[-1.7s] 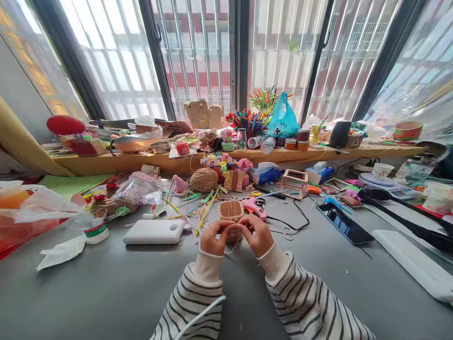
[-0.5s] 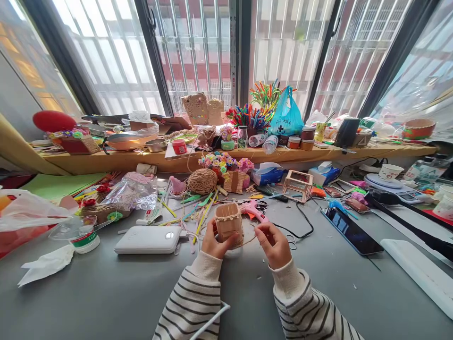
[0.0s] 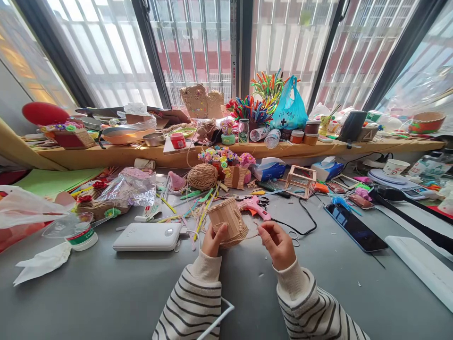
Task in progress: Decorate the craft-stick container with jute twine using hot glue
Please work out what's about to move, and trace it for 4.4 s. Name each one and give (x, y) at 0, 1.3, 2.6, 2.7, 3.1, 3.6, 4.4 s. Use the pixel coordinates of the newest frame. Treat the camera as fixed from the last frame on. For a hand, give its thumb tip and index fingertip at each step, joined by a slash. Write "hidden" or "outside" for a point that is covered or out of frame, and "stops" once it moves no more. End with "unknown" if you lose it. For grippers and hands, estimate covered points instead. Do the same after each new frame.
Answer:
craft-stick container: (229, 223) (229, 211) (239, 224) stops
strand of jute twine: (250, 237) (248, 225) (243, 214) (242, 215) stops
left hand: (224, 224)/(224, 217) (215, 207)/(231, 205) (233, 216)/(237, 212) stops
right hand: (260, 230)/(259, 231) (249, 208)/(249, 210) (249, 218)/(248, 218) (248, 219)/(247, 219) (246, 221)/(244, 221) stops

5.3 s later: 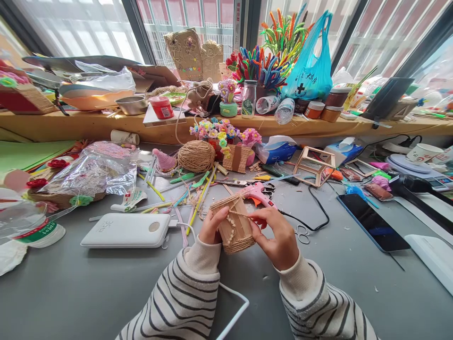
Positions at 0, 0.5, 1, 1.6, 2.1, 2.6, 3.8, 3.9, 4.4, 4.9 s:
craft-stick container: (234, 225) (233, 224) (235, 226) (237, 226) (236, 226) (238, 229) (239, 232) (239, 233) (238, 243) (239, 240)
strand of jute twine: (239, 213) (240, 214) (239, 217) (241, 217) (241, 216) (243, 216) (248, 213) (247, 215) (245, 222) (247, 218)
left hand: (229, 207)/(236, 201) (224, 204)/(236, 201) (227, 207)/(241, 205) (227, 208)/(241, 205) (228, 207)/(239, 205) (231, 209)/(241, 206) (230, 211)/(245, 205) (228, 212)/(245, 208) (222, 216)/(238, 213) (223, 215)/(236, 216)
right hand: (255, 222)/(249, 218) (257, 222)/(251, 220) (258, 225)/(251, 223) (259, 224)/(253, 222) (261, 222)/(254, 218) (262, 221)/(255, 217) (266, 217)/(263, 213) (265, 219)/(262, 215) (265, 225)/(261, 222) (268, 222)/(263, 215)

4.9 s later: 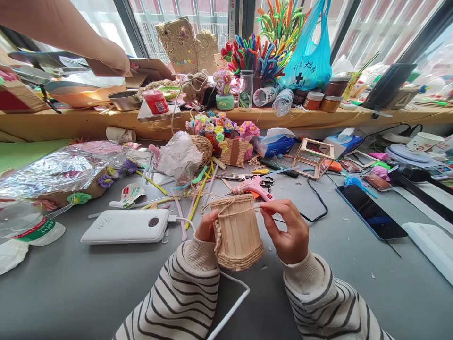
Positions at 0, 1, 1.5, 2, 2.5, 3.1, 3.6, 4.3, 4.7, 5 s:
craft-stick container: (237, 232) (235, 214) (237, 213) (236, 215) (235, 216) (235, 217) (236, 214) (236, 199) (235, 203) (235, 205)
strand of jute twine: (245, 211) (242, 208) (241, 205) (239, 206) (237, 205) (238, 206) (241, 204) (241, 190) stops
left hand: (221, 209)/(234, 209) (230, 204)/(218, 189) (228, 202)/(220, 189) (231, 202)/(220, 194) (228, 200)/(220, 196) (232, 199)/(222, 196) (231, 194)/(223, 192) (230, 178)/(230, 177) (227, 181)/(228, 179) (227, 183)/(228, 182)
right hand: (265, 214)/(261, 208) (251, 212)/(249, 209) (249, 209)/(249, 209) (247, 211)/(246, 211) (246, 210)/(245, 210) (247, 210)/(246, 210) (251, 209)/(250, 206) (255, 199)/(252, 195) (258, 197)/(254, 193) (254, 199)/(252, 197)

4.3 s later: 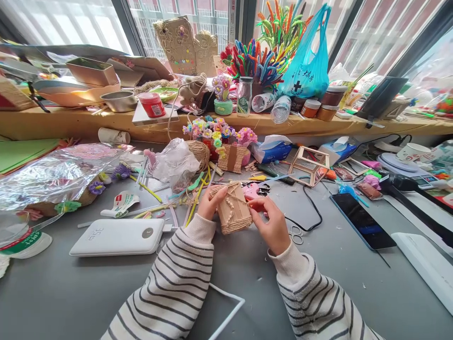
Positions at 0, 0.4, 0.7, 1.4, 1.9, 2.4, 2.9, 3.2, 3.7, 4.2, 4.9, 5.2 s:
craft-stick container: (233, 209) (232, 213) (232, 215) (235, 220) (234, 216) (234, 212) (233, 213) stops
left hand: (228, 187)/(228, 185) (224, 190)/(225, 188) (225, 192)/(225, 190) (224, 196)/(228, 192) (227, 198)/(225, 191) (226, 196)/(222, 189) (227, 196)/(222, 190) (226, 196)/(222, 190) (226, 196)/(222, 190) (224, 195)/(220, 189) (227, 198)/(219, 190) (227, 199)/(218, 190)
right hand: (253, 209)/(249, 206) (256, 208)/(251, 204) (252, 210)/(250, 208) (253, 208)/(252, 213) (249, 211)/(249, 208) (252, 205)/(250, 206) (249, 206)/(248, 205) (245, 206)/(244, 197) (255, 199)/(246, 202) (248, 211)/(240, 199) (243, 214)/(233, 203) (243, 213)/(233, 203)

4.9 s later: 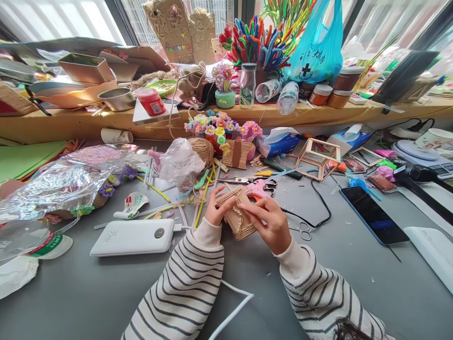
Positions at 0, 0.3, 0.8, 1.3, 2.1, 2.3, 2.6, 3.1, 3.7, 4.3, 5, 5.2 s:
craft-stick container: (238, 213) (238, 214) (238, 214) (239, 215) (238, 213) (238, 214) (237, 211) (234, 209) (232, 206) stops
left hand: (234, 198)/(225, 188) (234, 198)/(224, 188) (233, 197)/(225, 187) (234, 198)/(227, 189) (234, 198)/(225, 187) (234, 198)/(224, 187) (230, 196)/(221, 186) (229, 196)/(220, 186) (227, 196)/(213, 186) (226, 195)/(210, 186) (226, 195)/(213, 187) (227, 195)/(214, 187)
right hand: (251, 214)/(240, 204) (251, 213)/(241, 204) (249, 209)/(244, 204) (249, 207)/(243, 204) (253, 207)/(250, 205) (254, 210)/(251, 209) (258, 215)/(251, 212) (262, 221)/(251, 213) (261, 221)/(250, 212) (262, 219)/(251, 207) stops

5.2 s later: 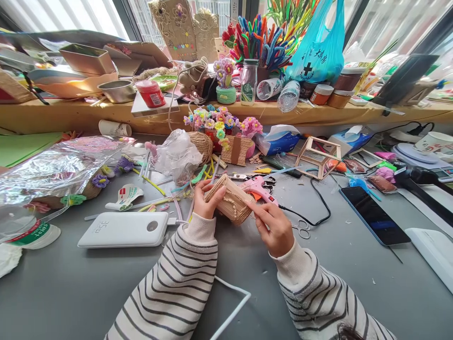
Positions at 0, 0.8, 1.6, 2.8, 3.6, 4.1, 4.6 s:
craft-stick container: (231, 200) (232, 201) (230, 199) (222, 194) (233, 202) (233, 201) (235, 205)
strand of jute twine: (239, 196) (238, 199) (236, 195) (237, 199) (234, 209) (239, 208) (246, 209)
left hand: (224, 189)/(211, 182) (224, 189)/(211, 182) (225, 189)/(206, 182) (228, 195)/(200, 179) (217, 191)/(213, 180) (224, 198)/(210, 179) (230, 199)/(213, 179)
right hand: (260, 215)/(247, 202) (259, 219)/(244, 205) (258, 217)/(246, 203) (255, 221)/(242, 205) (252, 230)/(244, 218) (257, 224)/(249, 217) (263, 218)/(261, 213)

